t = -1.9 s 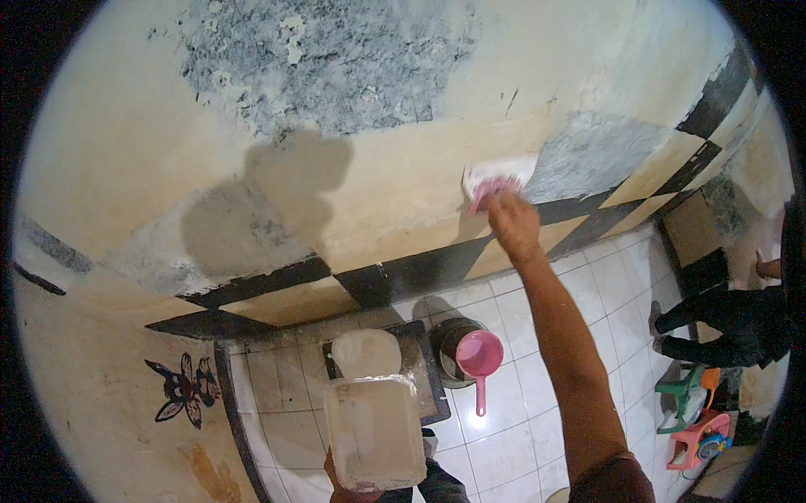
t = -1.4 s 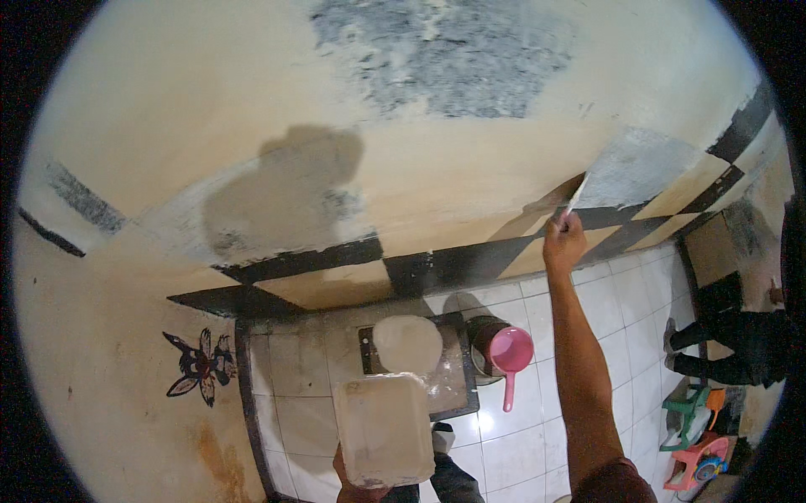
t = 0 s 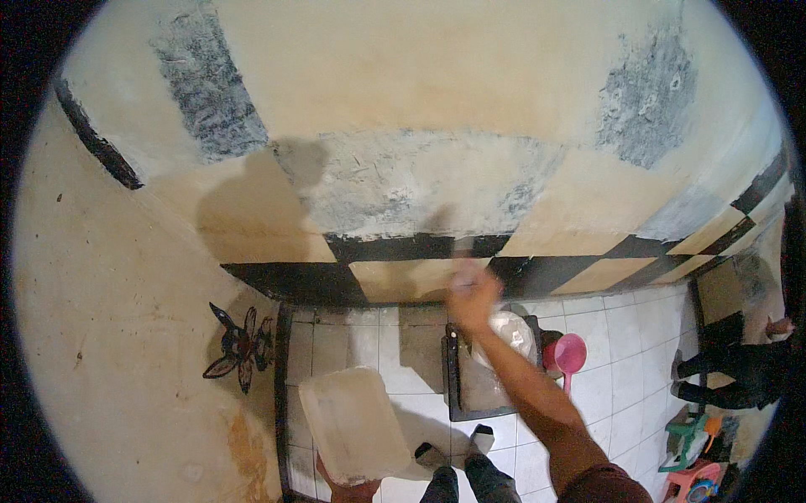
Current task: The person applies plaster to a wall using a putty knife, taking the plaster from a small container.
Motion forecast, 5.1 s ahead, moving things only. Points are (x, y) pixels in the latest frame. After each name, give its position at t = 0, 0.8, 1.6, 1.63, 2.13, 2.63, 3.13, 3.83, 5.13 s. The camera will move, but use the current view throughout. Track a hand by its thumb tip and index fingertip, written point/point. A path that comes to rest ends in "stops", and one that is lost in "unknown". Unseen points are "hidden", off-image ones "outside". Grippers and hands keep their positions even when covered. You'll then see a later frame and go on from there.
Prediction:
red plastic putty knife: (463, 264) (413, 179) (518, 253) (530, 240) (534, 254) (457, 209) (528, 201) (597, 338) (531, 358)
rectangular plastic plaster container: (354, 425) (358, 446) (385, 440) (388, 440) (394, 440) (385, 443) (393, 444) (465, 377) (511, 359)
left hand: (311, 447)/(336, 421) (321, 466)/(343, 442) (344, 461)/(370, 437) (345, 461)/(371, 436) (353, 457)/(378, 437) (346, 462)/(372, 440) (349, 463)/(379, 438) (424, 398)/(447, 371) (466, 362)/(496, 347)
right hand: (452, 275)/(453, 266) (404, 227)/(399, 216) (518, 280)/(514, 264) (525, 277)/(521, 261) (531, 285)/(530, 273) (435, 234)/(447, 218) (521, 228)/(520, 216) (612, 358)/(615, 339) (544, 365)/(548, 340)

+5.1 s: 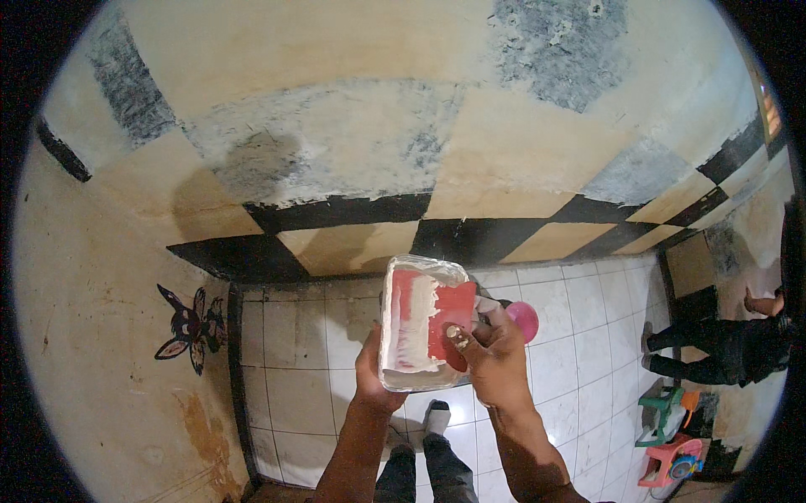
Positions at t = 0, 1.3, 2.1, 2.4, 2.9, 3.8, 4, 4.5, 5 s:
red plastic putty knife: (437, 322) (465, 232) (404, 175) (437, 192) (472, 147) (363, 114) (261, 142) (535, 183) (275, 164)
rectangular plastic plaster container: (424, 324) (343, 348) (309, 404) (312, 401) (311, 404) (295, 421) (295, 422) (300, 427) (306, 424)
left hand: (372, 326)/(408, 311) (299, 368)/(323, 344) (268, 425)/(293, 400) (270, 424)/(299, 399) (264, 430)/(291, 405) (261, 439)/(288, 419) stops
right hand: (452, 330)/(459, 302) (475, 251)/(474, 235) (387, 195)/(396, 193) (445, 186)/(441, 189) (448, 158)/(453, 157) (329, 136)/(332, 122) (239, 177)/(238, 166) (524, 194)/(529, 199) (260, 194)/(264, 186)

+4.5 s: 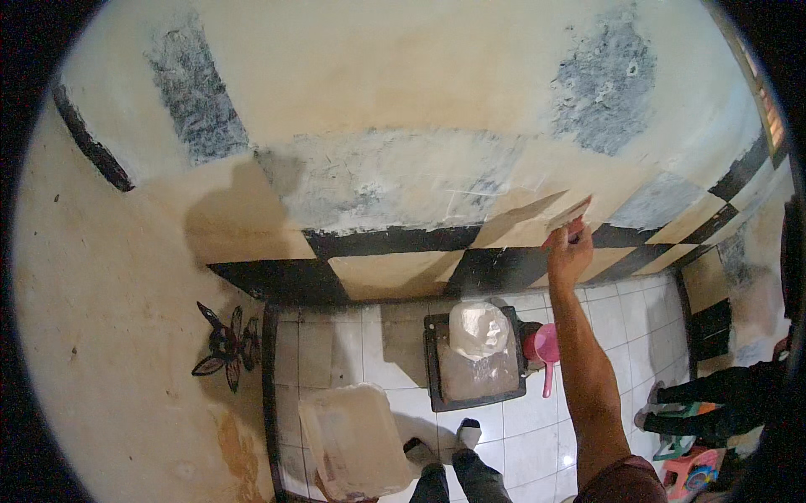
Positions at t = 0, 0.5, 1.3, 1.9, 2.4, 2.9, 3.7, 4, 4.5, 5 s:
red plastic putty knife: (570, 218) (343, 195) (461, 200) (525, 188) (525, 230) (540, 236) (540, 211) (582, 170) (566, 179) (403, 230)
rectangular plastic plaster container: (354, 443) (359, 440) (366, 436) (396, 432) (431, 417) (438, 416) (459, 399) (447, 406) (390, 406) (327, 412)
right hand: (562, 227)/(565, 232) (327, 223)/(332, 216) (485, 195)/(483, 197) (537, 182)/(533, 184) (527, 225)/(525, 227) (550, 241)/(545, 237) (547, 200)/(537, 207) (602, 177)/(590, 175) (545, 191)/(551, 188) (415, 248)/(419, 228)

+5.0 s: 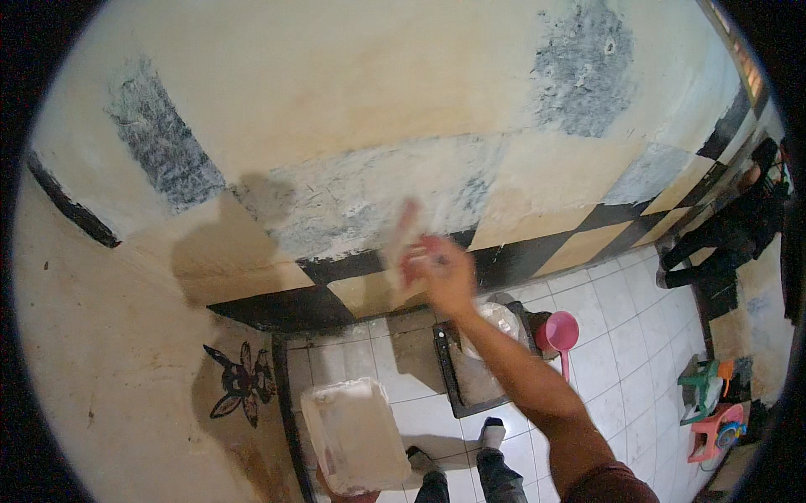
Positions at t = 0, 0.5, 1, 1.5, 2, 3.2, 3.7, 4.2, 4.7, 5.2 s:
red plastic putty knife: (405, 245) (450, 213) (360, 232) (332, 202) (337, 212) (508, 188) (631, 194) (286, 217) (341, 203) (388, 203)
rectangular plastic plaster container: (354, 435) (355, 447) (346, 457) (343, 461) (346, 456) (389, 443) (416, 437) (381, 450) (337, 454) (333, 454)
left hand: (316, 454)/(341, 434) (315, 462)/(339, 443) (306, 471)/(330, 452) (307, 474)/(330, 452) (309, 480)/(328, 455) (350, 460)/(371, 441) (378, 461)/(393, 440) (344, 467)/(367, 449) (302, 473)/(328, 450) (292, 469)/(318, 450)
right hand: (420, 262)/(421, 241) (422, 228)/(429, 214) (347, 270)/(357, 263) (330, 259)/(320, 247) (330, 248)/(326, 237) (495, 234)/(490, 220) (618, 209)/(617, 215) (259, 251)/(250, 238) (332, 257)/(327, 242) (377, 252)/(373, 243)

